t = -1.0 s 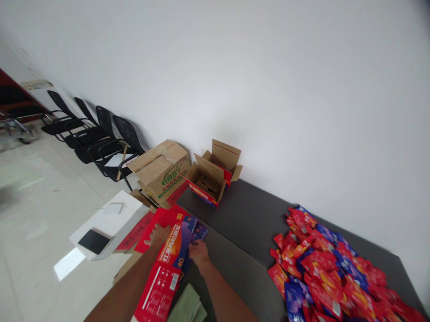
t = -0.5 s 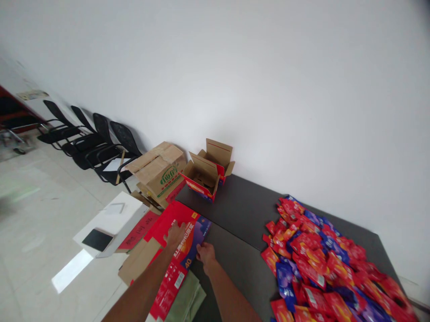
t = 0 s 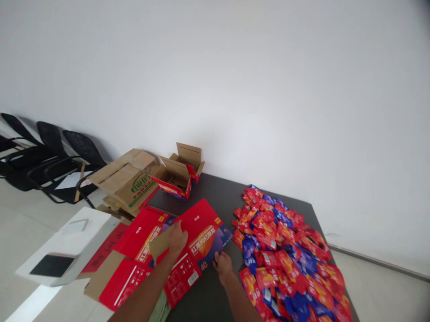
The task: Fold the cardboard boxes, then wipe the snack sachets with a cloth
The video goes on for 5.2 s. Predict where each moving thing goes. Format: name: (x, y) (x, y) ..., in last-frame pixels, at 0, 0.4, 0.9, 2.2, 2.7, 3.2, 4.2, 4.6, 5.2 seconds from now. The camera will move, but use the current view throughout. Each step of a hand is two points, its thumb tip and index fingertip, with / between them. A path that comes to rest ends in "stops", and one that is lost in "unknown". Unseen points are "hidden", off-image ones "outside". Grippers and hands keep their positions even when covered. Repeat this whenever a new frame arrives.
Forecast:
red printed cardboard box: (189, 250) (215, 243) (218, 238) (211, 249) (210, 252) (209, 251) (214, 254) (214, 252) (212, 263)
left hand: (184, 233)/(181, 221) (189, 242)/(186, 236) (191, 234)/(189, 226) (190, 235)/(192, 224) (185, 233)/(179, 235) (185, 234)/(184, 234) (191, 244)/(193, 231) (191, 244)/(200, 225) (190, 247)/(200, 226)
right hand: (215, 250)/(214, 250) (236, 259)/(236, 265) unknown

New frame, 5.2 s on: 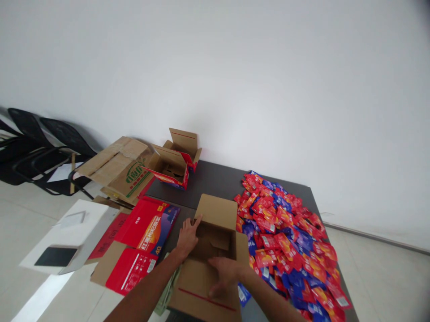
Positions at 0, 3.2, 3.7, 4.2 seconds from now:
left hand: (191, 236)/(200, 215) (208, 260)/(211, 249) (208, 261)/(213, 247) (208, 259)/(210, 244)

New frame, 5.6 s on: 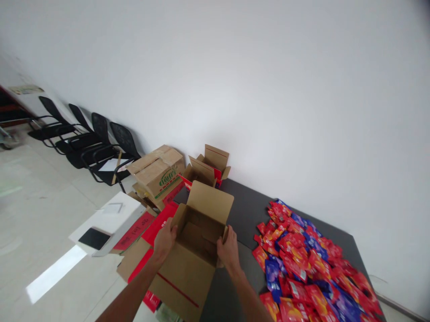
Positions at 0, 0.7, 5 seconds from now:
red printed cardboard box: (198, 240) (181, 209) (187, 207)
red printed cardboard box: (144, 252) (144, 252) (253, 290)
left hand: (175, 225)/(173, 219) (171, 204)/(169, 193) (254, 291)/(254, 258)
right hand: (222, 237)/(228, 225) (199, 207)/(208, 201) (249, 281)/(255, 260)

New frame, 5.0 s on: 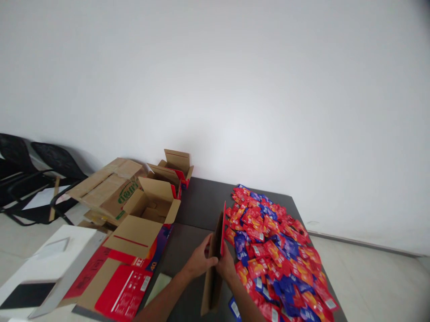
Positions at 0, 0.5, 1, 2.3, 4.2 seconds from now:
red printed cardboard box: (216, 259) (216, 253) (216, 245) (213, 243) (212, 247)
left hand: (215, 259)/(214, 234) (200, 247)/(201, 224) (189, 236)/(188, 217) (203, 269)/(200, 246) (190, 255)/(196, 233)
right hand: (214, 256)/(219, 237) (229, 255)/(228, 252) (232, 257)/(233, 257) (226, 254)/(222, 240) (231, 251)/(230, 230)

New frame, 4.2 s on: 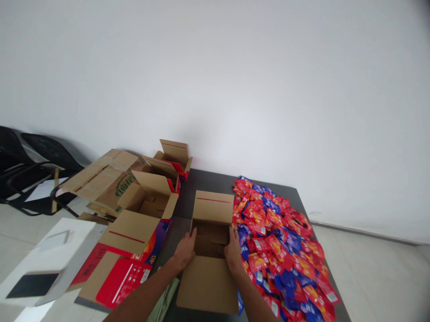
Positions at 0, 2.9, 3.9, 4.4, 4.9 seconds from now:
red printed cardboard box: (211, 244) (211, 250) (209, 249) (207, 253) (207, 252)
left hand: (189, 252)/(195, 229) (207, 260)/(209, 251) (188, 240)/(192, 236) unknown
right hand: (231, 248)/(231, 227) (235, 252)/(233, 248) (234, 245)/(233, 234) (226, 233)/(220, 230) (225, 235)/(221, 233)

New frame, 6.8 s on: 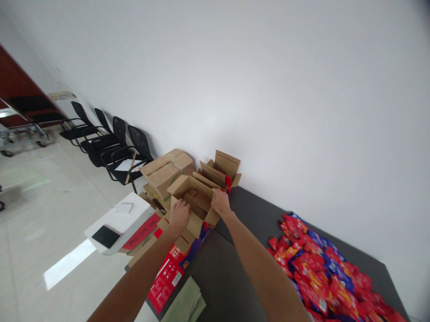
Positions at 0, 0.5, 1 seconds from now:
red printed cardboard box: (195, 202) (189, 209) (187, 210)
left hand: (186, 211)/(189, 209) (190, 220)/(196, 207) (198, 222)/(202, 212)
right hand: (215, 194)/(212, 189) (220, 201)/(218, 194) (225, 214)/(222, 207)

